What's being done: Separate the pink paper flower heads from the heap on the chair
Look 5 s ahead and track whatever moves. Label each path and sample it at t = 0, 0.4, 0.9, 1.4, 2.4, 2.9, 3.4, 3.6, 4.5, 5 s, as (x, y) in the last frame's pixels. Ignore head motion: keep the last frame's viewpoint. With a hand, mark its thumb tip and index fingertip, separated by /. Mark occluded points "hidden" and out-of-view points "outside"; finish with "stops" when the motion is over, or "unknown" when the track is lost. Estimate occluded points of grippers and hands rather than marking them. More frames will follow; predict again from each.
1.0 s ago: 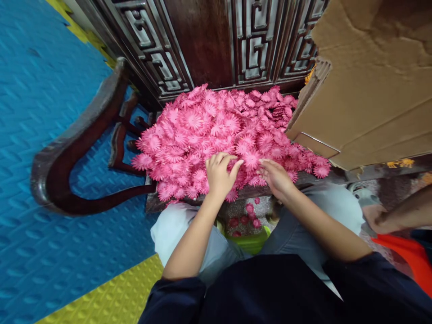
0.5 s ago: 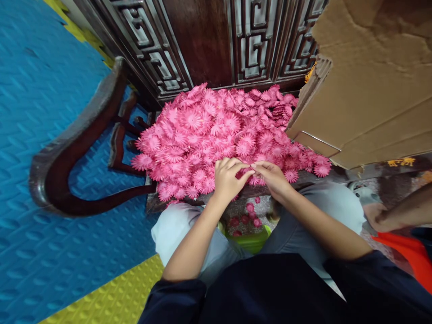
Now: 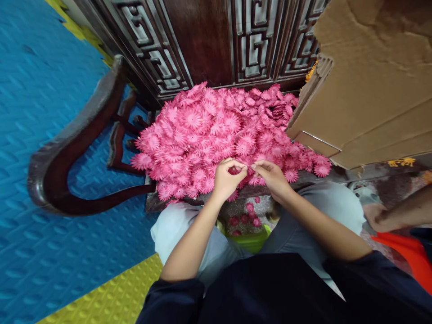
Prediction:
stack of pink paper flower heads: (248, 168) (249, 167) (251, 163) (241, 165) (250, 166) (250, 165) (250, 167) (249, 168) (249, 169) (257, 158)
left hand: (246, 168)/(246, 171) (249, 168)/(244, 169) (230, 153)/(225, 160) (234, 157)/(229, 162) (242, 161)/(238, 160) (249, 165)/(249, 166) (250, 168)/(248, 167) (247, 165)/(247, 167) (245, 164)/(244, 167) (203, 150)/(206, 154)
right hand: (251, 166)/(253, 167) (252, 165)/(253, 166) (256, 165)/(257, 165) (249, 166)/(247, 160) (253, 166)/(256, 164) (255, 165)/(256, 162) (252, 168)/(256, 164) (251, 167)/(255, 164) (251, 166)/(253, 169) (261, 161)/(264, 161)

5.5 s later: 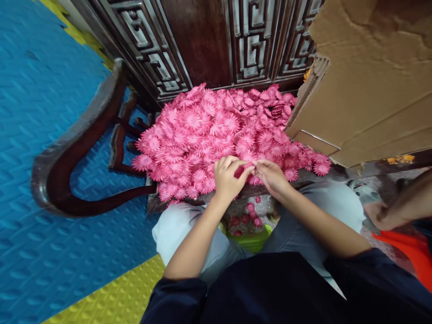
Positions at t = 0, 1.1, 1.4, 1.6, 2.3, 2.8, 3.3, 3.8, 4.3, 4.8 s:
stack of pink paper flower heads: (252, 165) (247, 166) (247, 166) (247, 166) (250, 162) (253, 168) (248, 163) (265, 144) (254, 157) (249, 165)
left hand: (248, 167)/(246, 164) (245, 164)/(241, 167) (242, 162)/(240, 166) (241, 160)/(240, 163) (219, 152)/(214, 149) (253, 172)/(247, 164) (233, 159)/(234, 161) (200, 149)/(201, 150) (232, 156)/(229, 156) (248, 167)/(243, 163)
right hand: (253, 162)/(256, 164) (249, 165)/(252, 166) (251, 163)/(253, 167) (252, 164)/(255, 166) (255, 163)/(257, 166) (251, 168)/(256, 167) (252, 163)/(258, 168) (269, 151)/(272, 156) (260, 159)/(263, 160) (253, 165)/(251, 165)

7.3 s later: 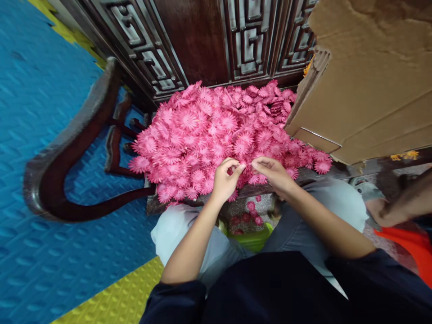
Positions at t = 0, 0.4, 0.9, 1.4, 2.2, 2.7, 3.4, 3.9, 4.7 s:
stack of pink paper flower heads: (248, 167) (248, 166) (248, 166) (250, 164) (250, 168) (247, 168) (246, 168) (254, 159) (245, 168)
left hand: (245, 165)/(242, 171) (243, 164)/(243, 169) (242, 165)/(243, 169) (233, 161)/(232, 167) (253, 172)/(248, 168) (242, 170)/(244, 171) (242, 165)/(237, 167) (228, 155)/(220, 159) (241, 166)/(236, 163)
right hand: (252, 165)/(251, 165) (254, 163)/(254, 165) (251, 165)/(251, 164) (257, 160)/(259, 162) (251, 166)/(250, 167) (251, 166)/(250, 167) (250, 166)/(250, 167) (261, 158)/(264, 161) (254, 171)/(250, 172)

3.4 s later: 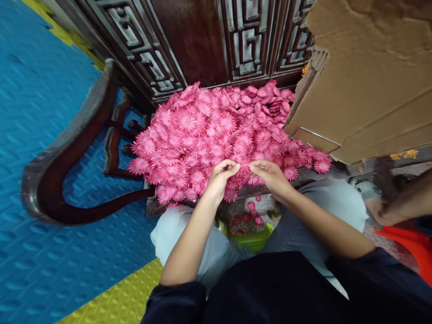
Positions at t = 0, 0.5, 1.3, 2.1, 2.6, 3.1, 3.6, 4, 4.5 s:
stack of pink paper flower heads: (245, 168) (253, 159) (244, 168) (244, 169) (250, 162) (259, 157) (247, 165) (242, 165) (245, 166)
left hand: (241, 166)/(236, 168) (226, 156)/(219, 160) (240, 166)/(235, 164) (241, 164)/(239, 164) (222, 155)/(222, 156) (235, 160)/(233, 158) (241, 165)/(239, 161) (234, 163)/(231, 161) (240, 166)/(242, 161)
right hand: (249, 167)/(249, 168) (260, 159)/(263, 161) (253, 171)/(249, 172) (247, 167)/(246, 171) (256, 159)/(257, 162) (264, 150)/(264, 154) (250, 159)/(252, 164) (245, 169)/(250, 171) (246, 168)/(247, 168)

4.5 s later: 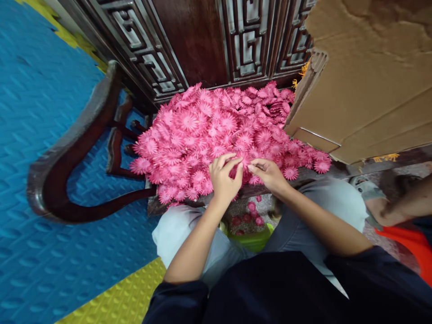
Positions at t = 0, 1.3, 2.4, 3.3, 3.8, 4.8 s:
left hand: (241, 165)/(243, 160) (246, 168)/(245, 169) (246, 166)/(243, 171) (246, 166)/(248, 167) (228, 161)/(227, 166) (233, 160)/(232, 157)
right hand: (247, 168)/(247, 168) (247, 170)/(245, 171) (248, 168)/(247, 170) (254, 161)/(254, 165) (257, 159)/(261, 166) (257, 160)/(259, 165)

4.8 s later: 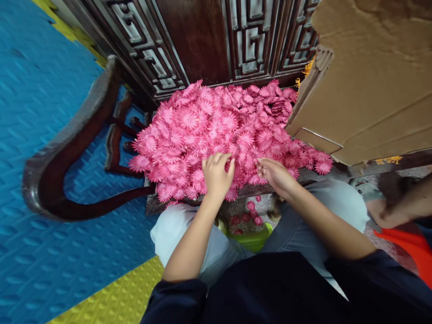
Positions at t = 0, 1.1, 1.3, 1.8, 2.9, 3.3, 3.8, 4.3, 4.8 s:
stack of pink paper flower heads: (252, 164) (256, 160) (256, 160) (251, 166) (252, 166) (269, 146) (256, 157) (252, 162) (250, 166)
left hand: (233, 160)/(232, 156) (226, 156)/(225, 153) (221, 155)/(221, 150) (247, 165)/(244, 165) (249, 167)/(246, 171) (225, 154)/(225, 158) (245, 164)/(238, 160) (241, 162)/(239, 162) (250, 167)/(246, 167)
right hand: (257, 160)/(259, 165) (264, 156)/(264, 159) (263, 157)/(264, 160) (255, 162)/(257, 169) (253, 160)/(258, 171) (274, 145)/(274, 153) (261, 155)/(263, 160) (258, 158)/(259, 165) (251, 166)/(251, 171)

